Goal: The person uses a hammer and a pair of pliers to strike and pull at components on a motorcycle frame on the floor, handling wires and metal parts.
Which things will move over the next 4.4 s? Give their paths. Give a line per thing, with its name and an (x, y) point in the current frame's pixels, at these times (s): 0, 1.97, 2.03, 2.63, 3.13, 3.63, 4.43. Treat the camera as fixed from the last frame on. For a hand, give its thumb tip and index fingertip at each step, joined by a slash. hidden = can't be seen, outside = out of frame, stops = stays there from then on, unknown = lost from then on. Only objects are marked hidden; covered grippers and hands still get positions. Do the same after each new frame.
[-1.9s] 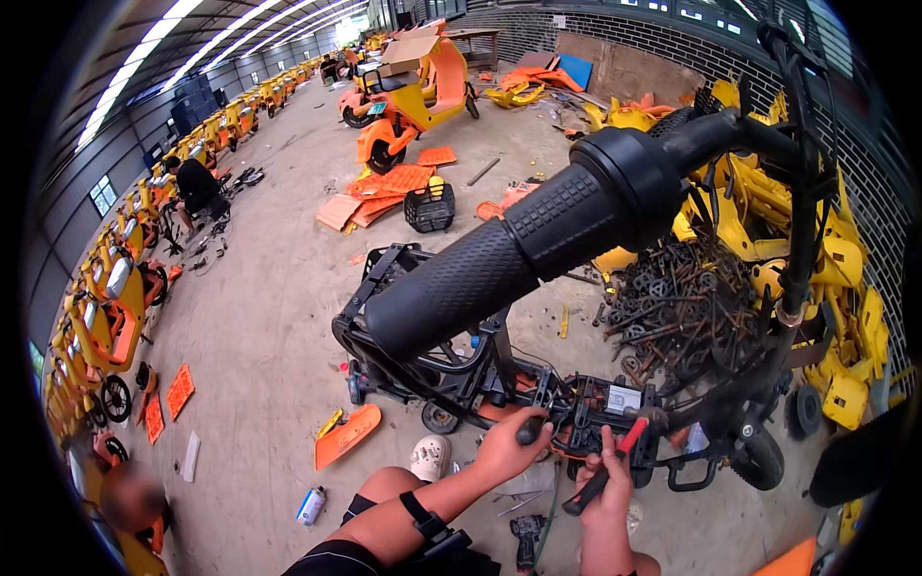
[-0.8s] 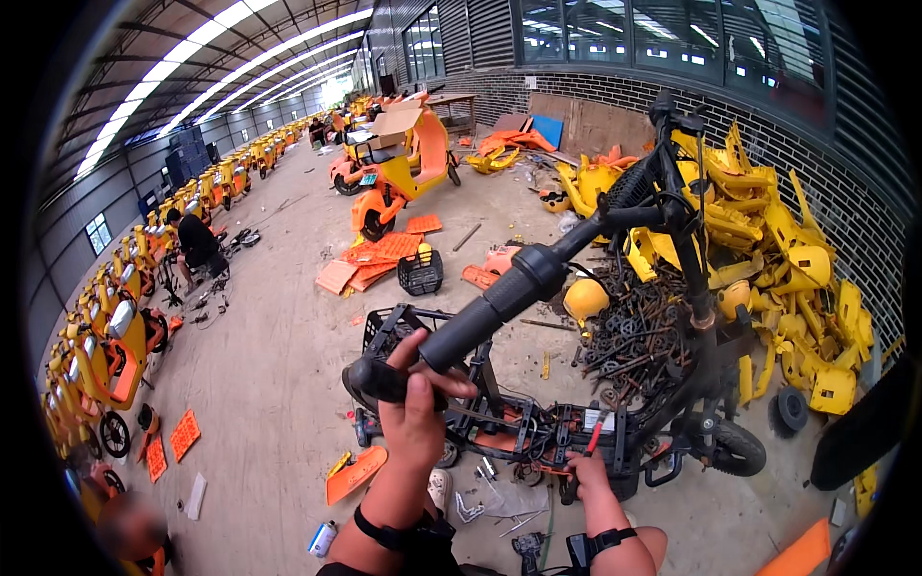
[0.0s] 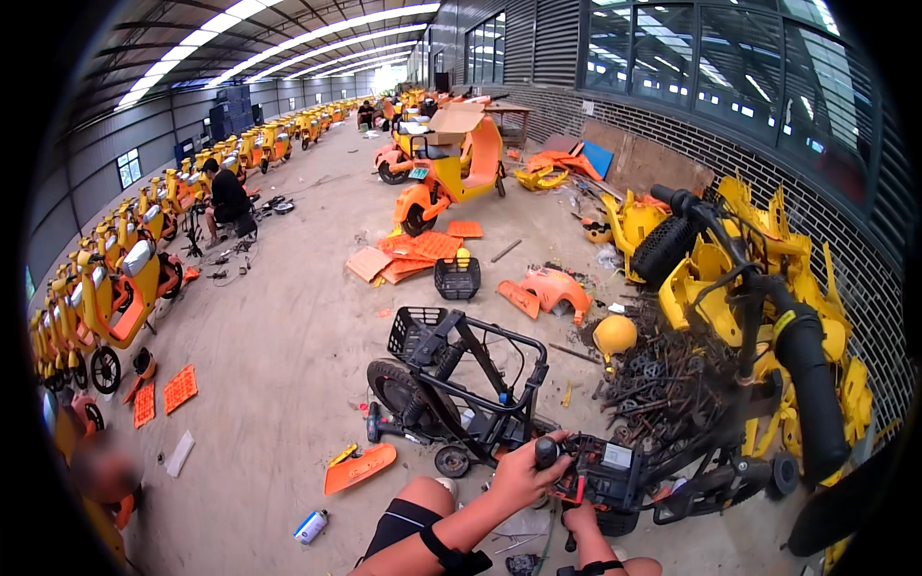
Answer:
black-handled screwdriver: (546, 454) (536, 468) (537, 470) (532, 449) (527, 435) (531, 435) (535, 434)
left hand: (568, 459)/(566, 431) (552, 473)/(549, 463) (552, 470)/(549, 458) (549, 448)/(547, 443) (545, 432)/(542, 426) stops
right hand: (566, 510)/(571, 498) (556, 501)/(559, 497) (560, 499)/(561, 497) (562, 491)/(564, 490) stops

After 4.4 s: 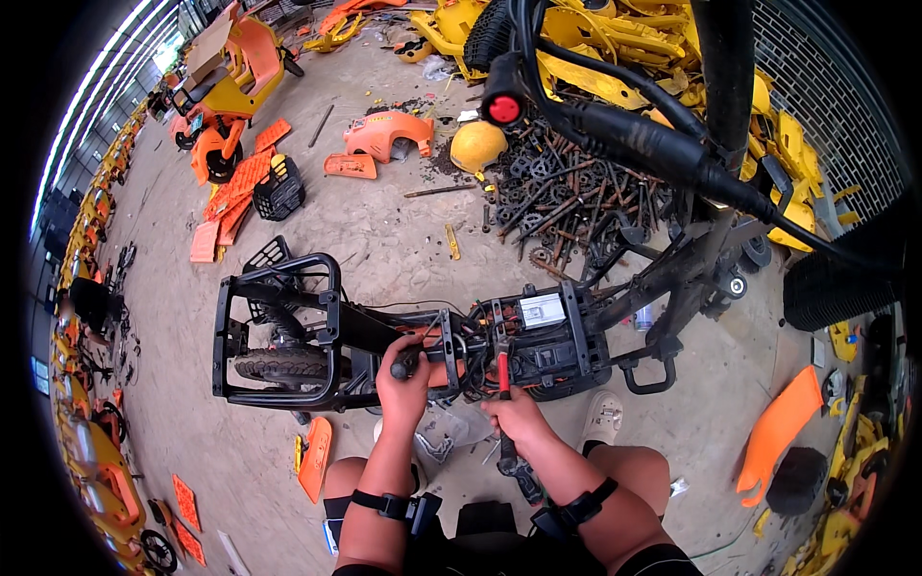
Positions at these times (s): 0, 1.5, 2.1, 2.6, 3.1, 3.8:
red-handled claw hammer: (504, 383) (503, 376) (510, 373) (512, 368) (513, 354) (484, 319)
black-handled screwdriver: (406, 364) (408, 362) (442, 345) (430, 352) (473, 356) (465, 346)
left hand: (423, 357)/(417, 340) (426, 356)/(421, 336) (452, 346)/(448, 331) (443, 348)/(438, 334) (471, 364)/(466, 341) (474, 348)/(461, 319)
right hand: (482, 403)/(487, 397) (482, 400)/(486, 393) (504, 404)/(500, 389) (498, 405)/(504, 372) (491, 382)/(506, 354) (452, 356)/(479, 323)

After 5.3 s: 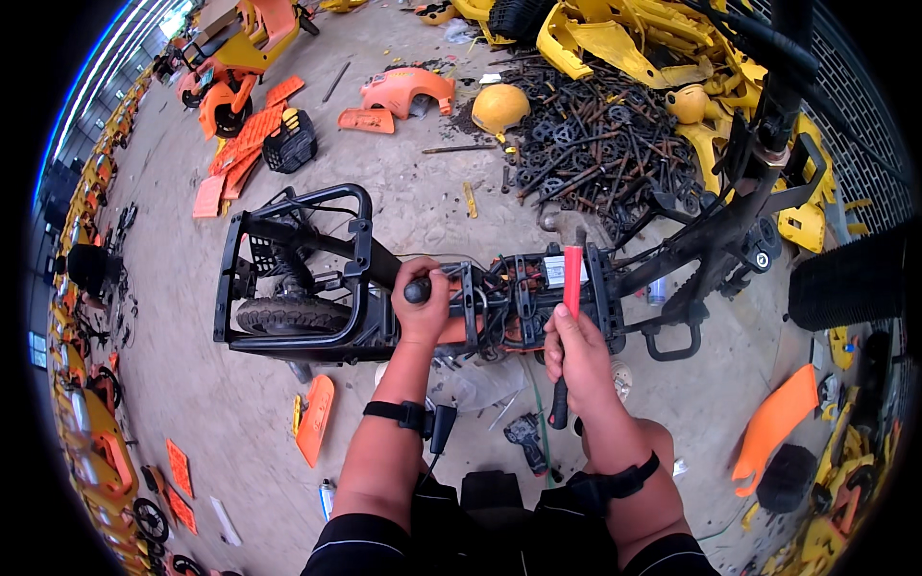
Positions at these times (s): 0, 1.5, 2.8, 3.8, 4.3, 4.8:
red-handled claw hammer: (571, 295) (542, 316) (546, 328) (539, 343) (508, 350) (518, 354)
black-handled screwdriver: (418, 291) (441, 297) (448, 291) (449, 289) (452, 291) (465, 290)
left hand: (435, 268)/(431, 265) (455, 281)/(451, 273) (459, 277)/(457, 271) (462, 274)/(456, 265) (465, 275)/(459, 267) (475, 276)/(469, 268)
right hand: (560, 310)/(549, 327) (529, 331)/(533, 347) (532, 332)/(533, 348) (530, 356)/(525, 371) (504, 372)/(511, 383) (511, 374)/(510, 388)

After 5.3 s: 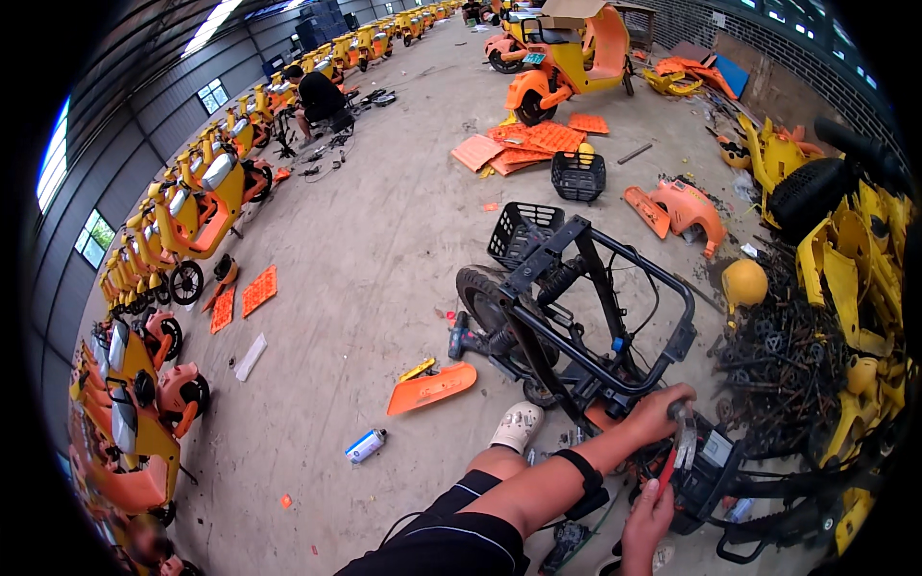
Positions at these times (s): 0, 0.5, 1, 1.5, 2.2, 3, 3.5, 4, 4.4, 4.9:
red-handled claw hammer: (667, 469) (659, 477) (663, 478) (657, 477) (700, 501) (705, 483) (691, 492) stops
black-handled screwdriver: (676, 410) (670, 412) (670, 415) (667, 412) (677, 410) (682, 399) (677, 419) (672, 422) (680, 429) (658, 412)
left hand: (687, 407)/(688, 398) (685, 407)/(686, 399) (684, 412)/(686, 400) (684, 408)/(686, 401) (689, 405)/(691, 398) (693, 397)/(694, 388) (690, 415)/(693, 405) (687, 419)/(689, 408) (691, 433)/(703, 408) (675, 413)/(680, 408)
right hand: (653, 484)/(644, 489) (645, 484)/(643, 486) (646, 493)/(638, 504) (644, 488)/(642, 494) (686, 488)/(672, 494) (697, 470)/(680, 478) (681, 482)/(667, 489) stops

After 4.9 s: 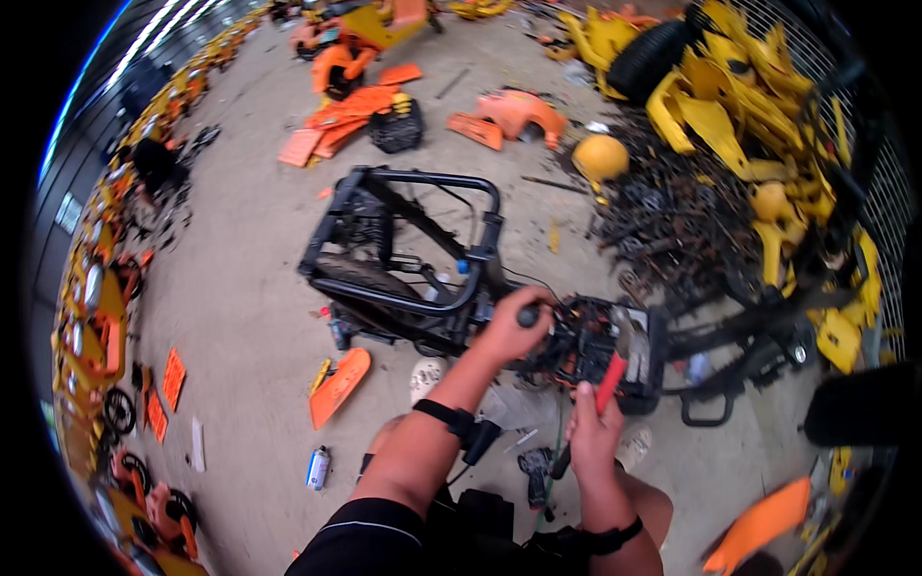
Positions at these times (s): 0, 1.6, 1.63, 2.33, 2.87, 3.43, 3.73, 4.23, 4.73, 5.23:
red-handled claw hammer: (608, 386) (609, 451) (618, 474) (571, 377) (650, 403) (648, 413) (650, 411) (647, 415) (646, 414) (641, 410)
black-handled screwdriver: (527, 315) (554, 317) (557, 320) (558, 312) (541, 312) (505, 301) (509, 302) (513, 303) (512, 302) (513, 310)
left hand: (548, 309)/(551, 302) (563, 316)/(563, 306) (565, 317)/(565, 306) (568, 317)/(566, 300) (561, 305)/(553, 301) (540, 292)/(540, 295) (543, 292)/(542, 294) stops
right hand: (585, 385)/(576, 395) (554, 448)/(568, 445) (555, 441)/(566, 440) (551, 395)/(560, 410) (625, 420)/(608, 409) (623, 428)/(616, 435) (624, 429)/(617, 435) (621, 432)/(615, 437) (621, 433)/(615, 437) (613, 431)/(607, 437)

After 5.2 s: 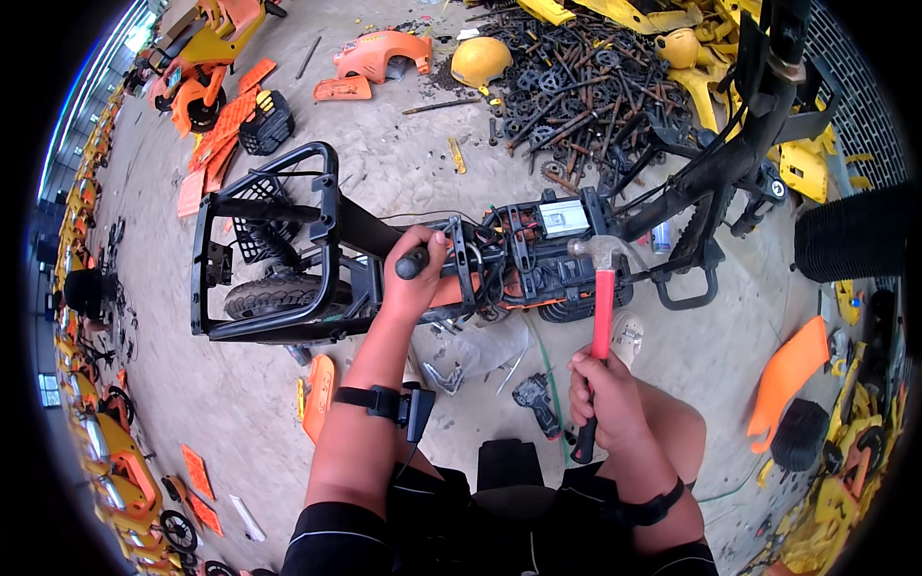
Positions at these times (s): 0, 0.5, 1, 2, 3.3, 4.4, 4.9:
red-handled claw hammer: (602, 320) (520, 356) (544, 362) (589, 311) (589, 310) (544, 339) (564, 314)
black-handled screwdriver: (413, 264) (444, 259) (464, 250) (419, 245) (419, 258) (471, 256) (412, 262)
left hand: (443, 234)/(440, 245) (462, 236)/(451, 247) (473, 230)/(462, 240) (442, 221)/(444, 232) (446, 229)/(446, 245) (473, 233)/(463, 245) (435, 241)/(432, 240)
right hand: (578, 356)/(575, 364) (503, 383)/(522, 387) (505, 398)/(519, 396) (557, 343)/(552, 367) (561, 344)/(560, 364) (521, 372)/(538, 380) (542, 335)/(548, 354)

